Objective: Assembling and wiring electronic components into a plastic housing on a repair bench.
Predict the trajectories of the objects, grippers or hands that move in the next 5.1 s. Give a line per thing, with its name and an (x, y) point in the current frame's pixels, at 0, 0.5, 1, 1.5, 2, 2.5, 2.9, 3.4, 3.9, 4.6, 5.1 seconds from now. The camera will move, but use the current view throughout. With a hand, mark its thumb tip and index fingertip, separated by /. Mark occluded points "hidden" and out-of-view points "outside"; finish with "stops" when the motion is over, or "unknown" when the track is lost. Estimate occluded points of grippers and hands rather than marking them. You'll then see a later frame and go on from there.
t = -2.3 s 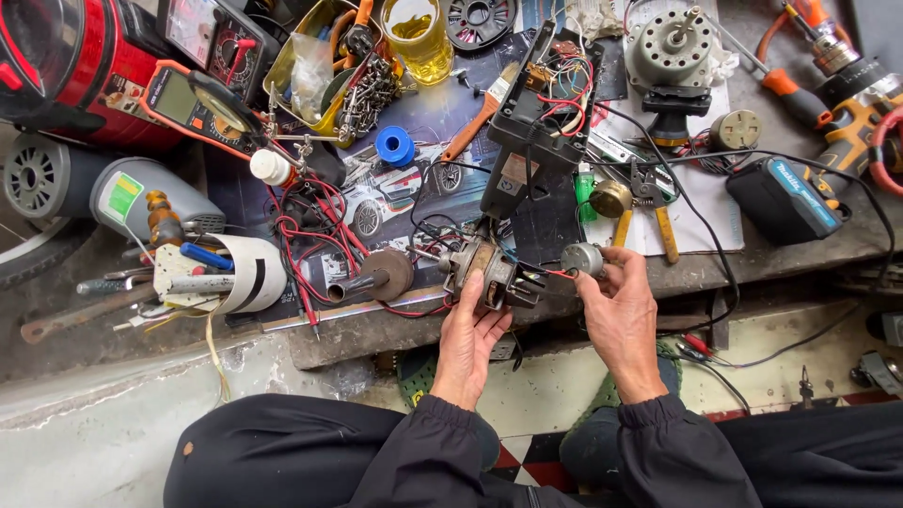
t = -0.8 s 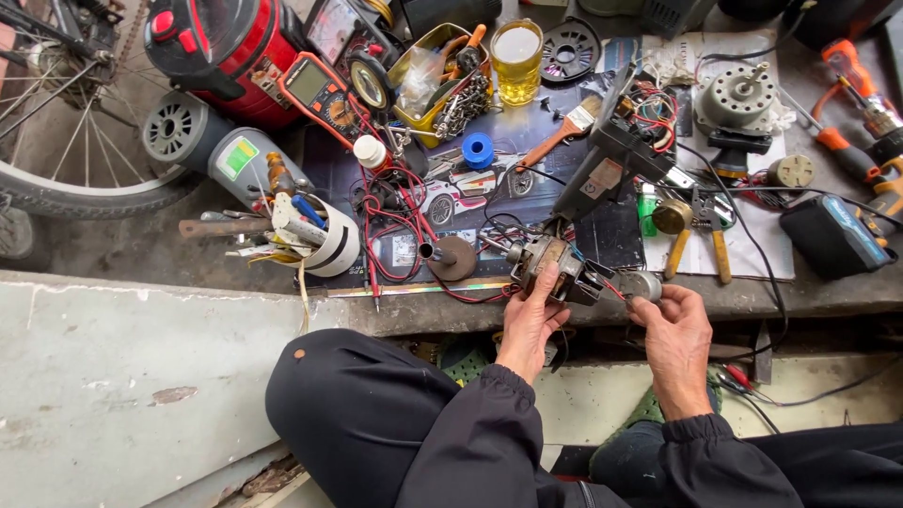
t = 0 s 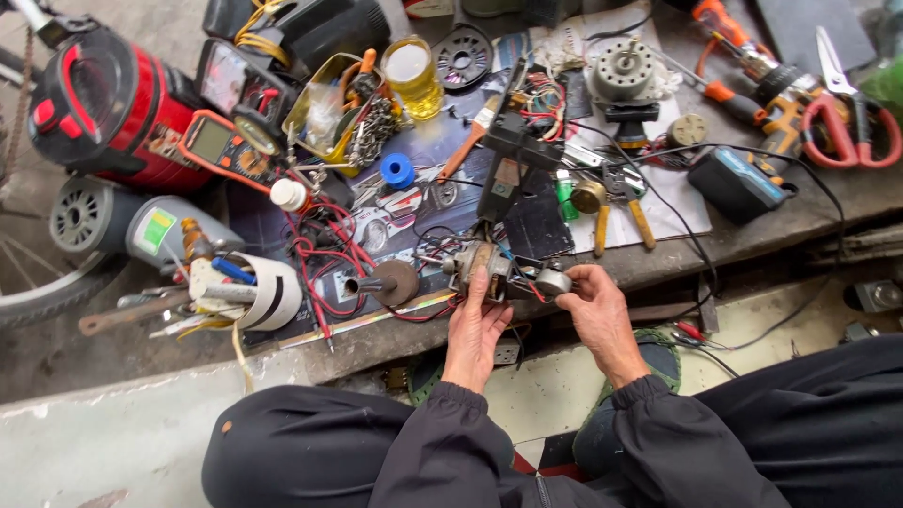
right hand: (559, 302)/(565, 275) (558, 298)/(557, 271) (563, 296)/(559, 267) (558, 298)/(557, 272) (555, 295)/(557, 271) (555, 293)/(558, 270) (557, 291)/(561, 267) (558, 286)/(562, 264) (553, 283)/(559, 264) (556, 288)/(563, 268) (561, 292)/(564, 269)

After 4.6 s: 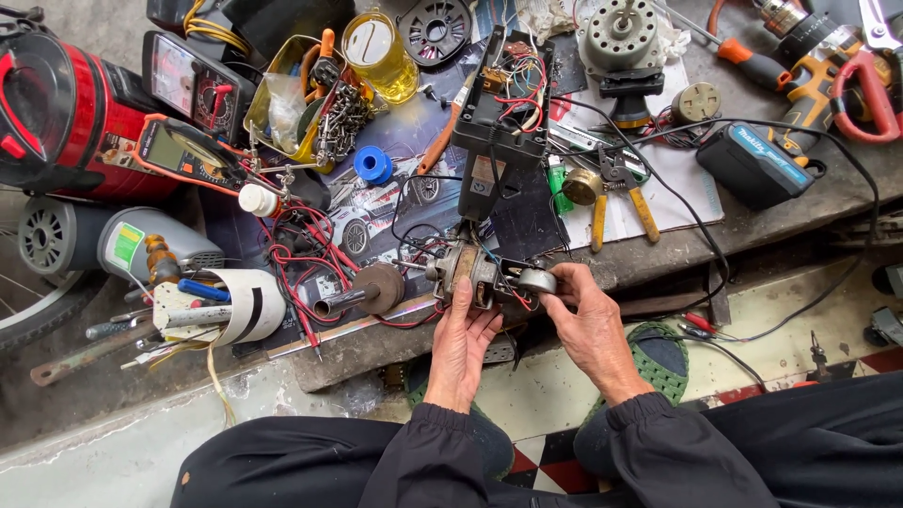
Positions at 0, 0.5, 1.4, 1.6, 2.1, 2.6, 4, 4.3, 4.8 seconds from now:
right hand: (543, 298)/(551, 275) (549, 301)/(552, 275) (551, 301)/(544, 274) (549, 297)/(541, 270) (540, 295)/(540, 270) (540, 283)/(544, 266) (526, 273)/(548, 266) (534, 272)/(547, 266) (535, 271)/(547, 267)

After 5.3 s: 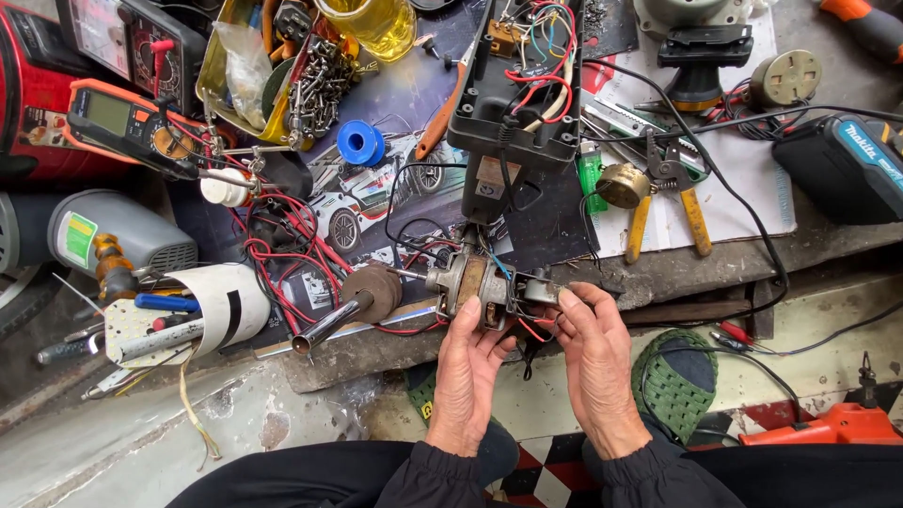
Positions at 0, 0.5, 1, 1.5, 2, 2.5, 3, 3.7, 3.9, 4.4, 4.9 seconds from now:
metal fan motor with attached black plastic housing: (474, 285) (474, 283) (484, 291) (483, 293) (512, 309) (511, 293) (507, 301) (500, 360) (501, 367) (492, 350) (479, 364)
small round silver motor: (542, 292) (546, 293) (556, 294) (570, 300) (606, 351) (603, 376) (611, 389) (618, 403) (616, 402) (601, 400) (590, 430)
left hand: (473, 305)/(483, 303) (480, 310)/(481, 295) (489, 318)/(481, 291) (495, 329)/(489, 316) (519, 352)/(511, 322) (516, 342)/(512, 296) (518, 357)/(510, 306) (508, 413)/(512, 345) (506, 416)/(510, 347) (481, 388)/(505, 310) (473, 386)/(495, 326)
right hand: (565, 297)/(568, 284) (558, 302)/(564, 280) (563, 302)/(573, 280) (576, 319)/(593, 283) (610, 368)/(641, 329) (610, 400)/(652, 361) (614, 411)/(659, 372) (606, 437)/(654, 385) (605, 438)/(651, 384) (583, 435)/(635, 396) (562, 463)/(623, 419)

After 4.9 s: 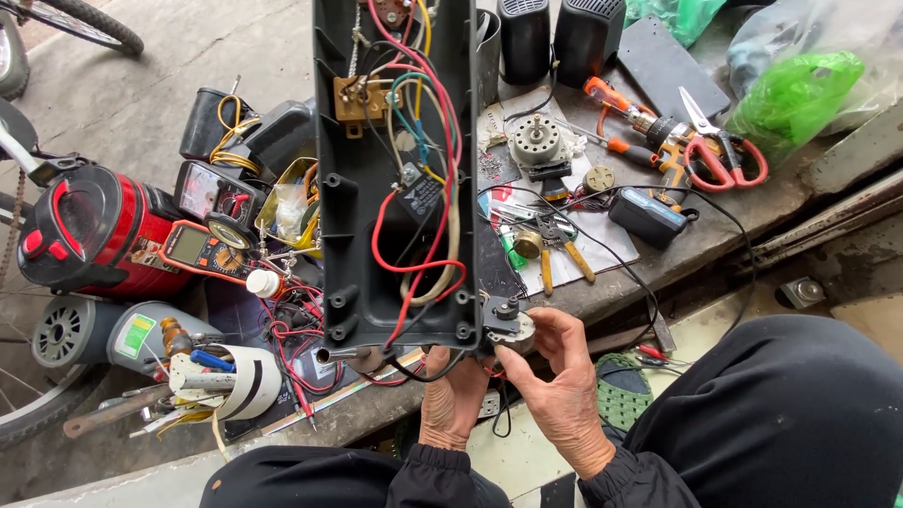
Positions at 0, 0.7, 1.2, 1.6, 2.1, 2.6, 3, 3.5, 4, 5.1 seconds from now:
left hand: (445, 342)/(457, 311) (435, 339)/(455, 314) (433, 340)/(454, 310) (428, 342)/(458, 320) (424, 343)/(455, 317) (424, 345)/(455, 322) (441, 335)/(451, 310) (455, 339)/(458, 316) (462, 339)/(451, 321) (464, 337)/(474, 327)
right hand: (501, 355)/(529, 316) (513, 346)/(537, 309) (514, 343)/(536, 309) (501, 348)/(531, 314) (502, 348)/(525, 314) (503, 349)/(523, 316) (526, 321)/(534, 303) (535, 320)/(537, 308) (538, 321)/(538, 308) (525, 322)/(539, 303)

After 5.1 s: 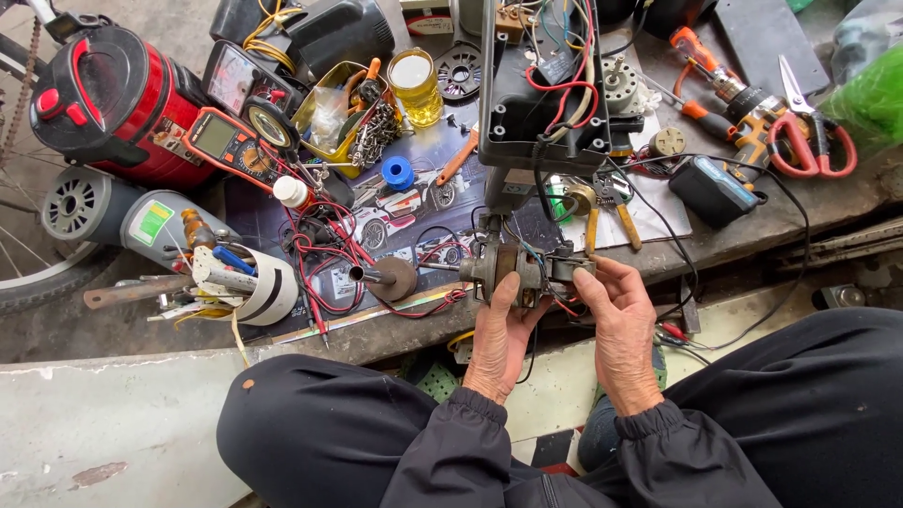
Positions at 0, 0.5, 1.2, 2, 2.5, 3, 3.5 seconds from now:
metal fan motor with attached black plastic housing: (508, 272) (510, 275) (507, 275) (506, 266) (480, 257) (496, 242) (473, 226)
small round silver motor: (571, 270) (572, 272) (570, 271) (575, 265) (588, 235) (454, 163) hidden
left hand: (518, 276)/(521, 270) (518, 279)/(511, 275) (514, 279)/(524, 267) (513, 278)/(522, 262) (487, 267)/(492, 248) (503, 230)/(500, 228) (483, 197)/(460, 259)
right hand: (579, 273)/(595, 256) (572, 277)/(598, 258) (576, 277)/(598, 256) (574, 273)/(600, 248) (574, 254)/(611, 222) (452, 185)/(446, 145) (433, 164)/(433, 154)

